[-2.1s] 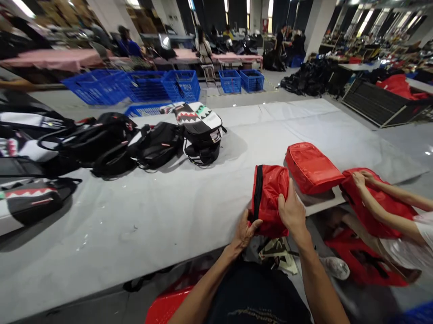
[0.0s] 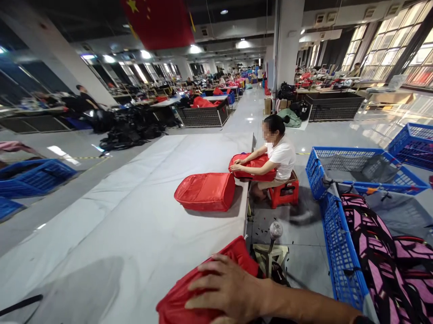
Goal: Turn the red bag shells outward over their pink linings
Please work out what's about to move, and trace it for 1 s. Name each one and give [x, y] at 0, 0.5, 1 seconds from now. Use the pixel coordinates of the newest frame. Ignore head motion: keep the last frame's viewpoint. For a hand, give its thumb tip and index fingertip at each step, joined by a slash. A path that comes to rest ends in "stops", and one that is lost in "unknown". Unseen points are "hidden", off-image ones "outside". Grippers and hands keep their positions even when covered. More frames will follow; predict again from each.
red and pink backpack: [206, 290] [260, 294] [294, 265]
right hand: outside/[189, 301] [271, 295]/[255, 277] [309, 253]/[305, 244]

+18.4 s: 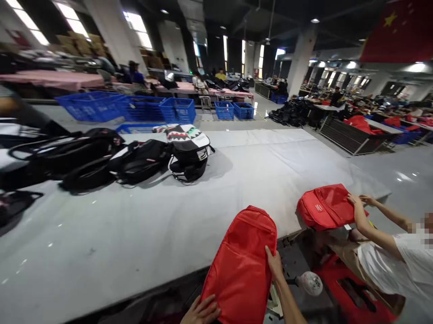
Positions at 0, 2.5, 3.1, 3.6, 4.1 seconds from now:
red and pink backpack: [240, 267] [225, 233] [236, 224] [278, 294] [297, 294]
left hand: outside/[224, 311] [216, 281]/[216, 283] unknown
right hand: [268, 245]/[267, 251] [242, 208]/[244, 193] [242, 230]/[247, 216] outside [354, 317]/[346, 322]

